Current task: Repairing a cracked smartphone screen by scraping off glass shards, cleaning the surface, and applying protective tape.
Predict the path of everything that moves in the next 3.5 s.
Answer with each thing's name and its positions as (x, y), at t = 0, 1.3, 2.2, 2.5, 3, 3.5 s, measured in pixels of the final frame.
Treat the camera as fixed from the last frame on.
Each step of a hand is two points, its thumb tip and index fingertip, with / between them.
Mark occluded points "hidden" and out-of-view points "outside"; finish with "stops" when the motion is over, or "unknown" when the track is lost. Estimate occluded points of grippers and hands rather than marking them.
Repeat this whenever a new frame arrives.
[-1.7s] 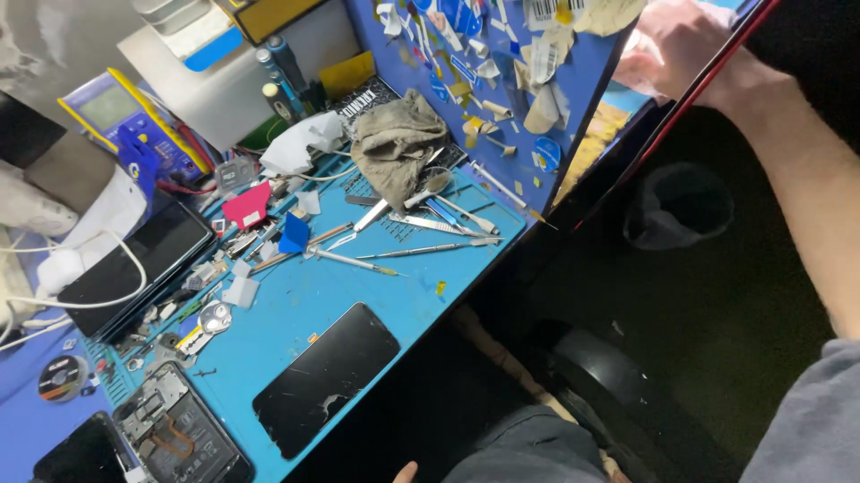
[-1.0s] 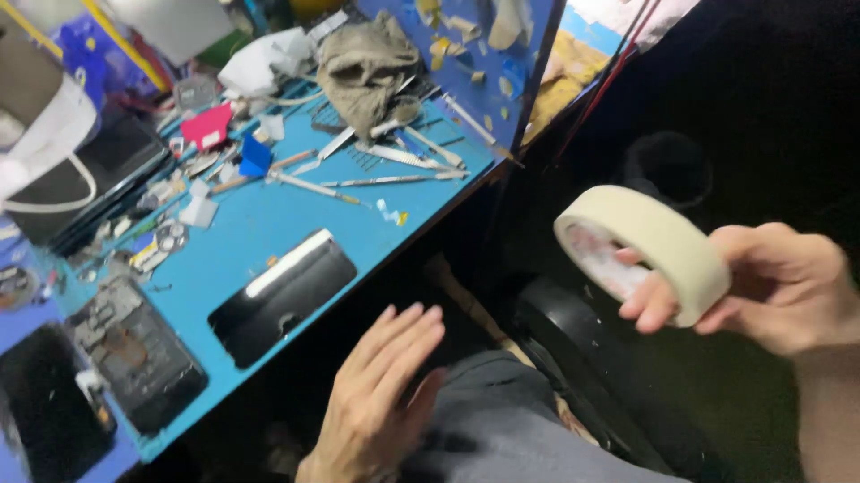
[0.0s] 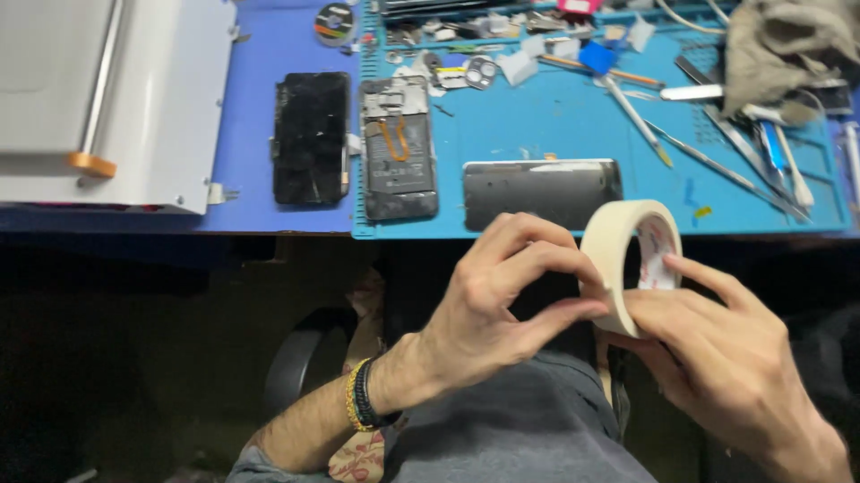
roll of masking tape: (632, 264) (682, 221) (749, 190) (726, 179) (709, 182) (713, 188)
strip of masking tape: hidden (561, 218) (563, 192) (559, 182) (550, 182) (552, 189)
left hand: (606, 307)/(593, 276) (514, 185)/(512, 193) (440, 144)/(443, 166) (429, 162)/(450, 178) (431, 170)/(456, 181) (434, 172)/(457, 182)
right hand: (639, 337)/(621, 320) (625, 278)/(629, 198) (739, 233)/(684, 199) (711, 212)/(656, 181) (695, 215)/(635, 183) (700, 230)/(637, 198)

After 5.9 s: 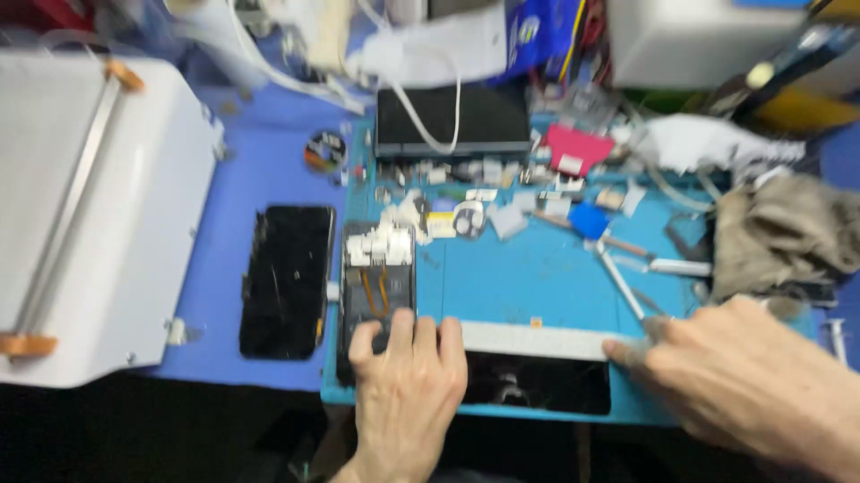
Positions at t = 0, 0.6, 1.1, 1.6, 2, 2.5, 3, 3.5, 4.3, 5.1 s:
roll of masking tape: hidden hidden hidden hidden hidden hidden hidden hidden (669, 283) (749, 396)
strip of masking tape: (531, 341) (539, 333) (535, 327) (536, 328) (525, 326) (526, 325) (525, 328) (529, 324) (487, 323) (489, 314)
white syringe with yellow tip: (619, 282) (619, 282) (619, 282) (619, 282) (619, 282) (619, 282) (619, 282) (619, 282) (619, 282) (581, 267)
left hand: (428, 333)/(444, 353) (517, 409)/(482, 323) (602, 462)/(543, 322) (533, 433)/(482, 321) outside/(603, 333) (543, 449)/(498, 335) (638, 455)/(611, 336) (640, 397)/(604, 339) (628, 334)/(620, 325) (627, 330)/(614, 329)
right hand: (662, 375)/(614, 343) (629, 356)/(653, 354) (618, 351)/(656, 360) (643, 354)/(649, 353) (645, 356)/(650, 357) (654, 355)/(644, 351) (627, 375)/(635, 349) (655, 332)/(689, 335) (641, 345)/(657, 362) (671, 413)/(677, 424)

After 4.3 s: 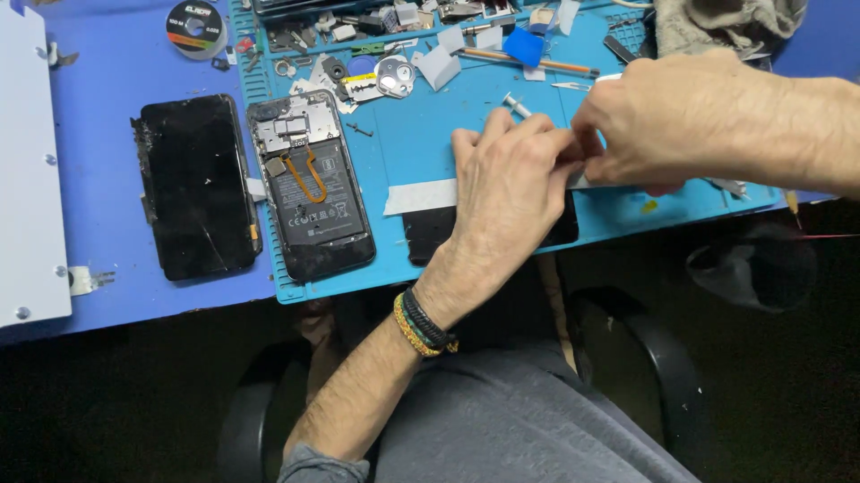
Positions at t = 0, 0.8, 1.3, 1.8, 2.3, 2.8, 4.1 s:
roll of masking tape: (611, 87) (702, 182) (672, 292) (614, 281) (644, 240) (682, 184) (651, 190)
strip of masking tape: (437, 195) (438, 190) (488, 183) stops
strip of masking tape: hidden hidden hidden hidden (505, 252) (518, 227) (504, 224)
white syringe with yellow tip: (519, 107) (522, 107) (565, 98) stops
left hand: (579, 163)/(571, 157) (578, 163)/(566, 166) (579, 172)/(580, 159) (541, 303)/(527, 314) (413, 239)/(398, 256) (395, 233)/(366, 253) (391, 223)/(376, 238)
right hand: (594, 164)/(611, 181) (632, 227)/(639, 235) (630, 314)/(628, 258) (570, 348)/(524, 278) (645, 288)/(595, 231) (679, 232)/(635, 199) (641, 227)/(589, 201)

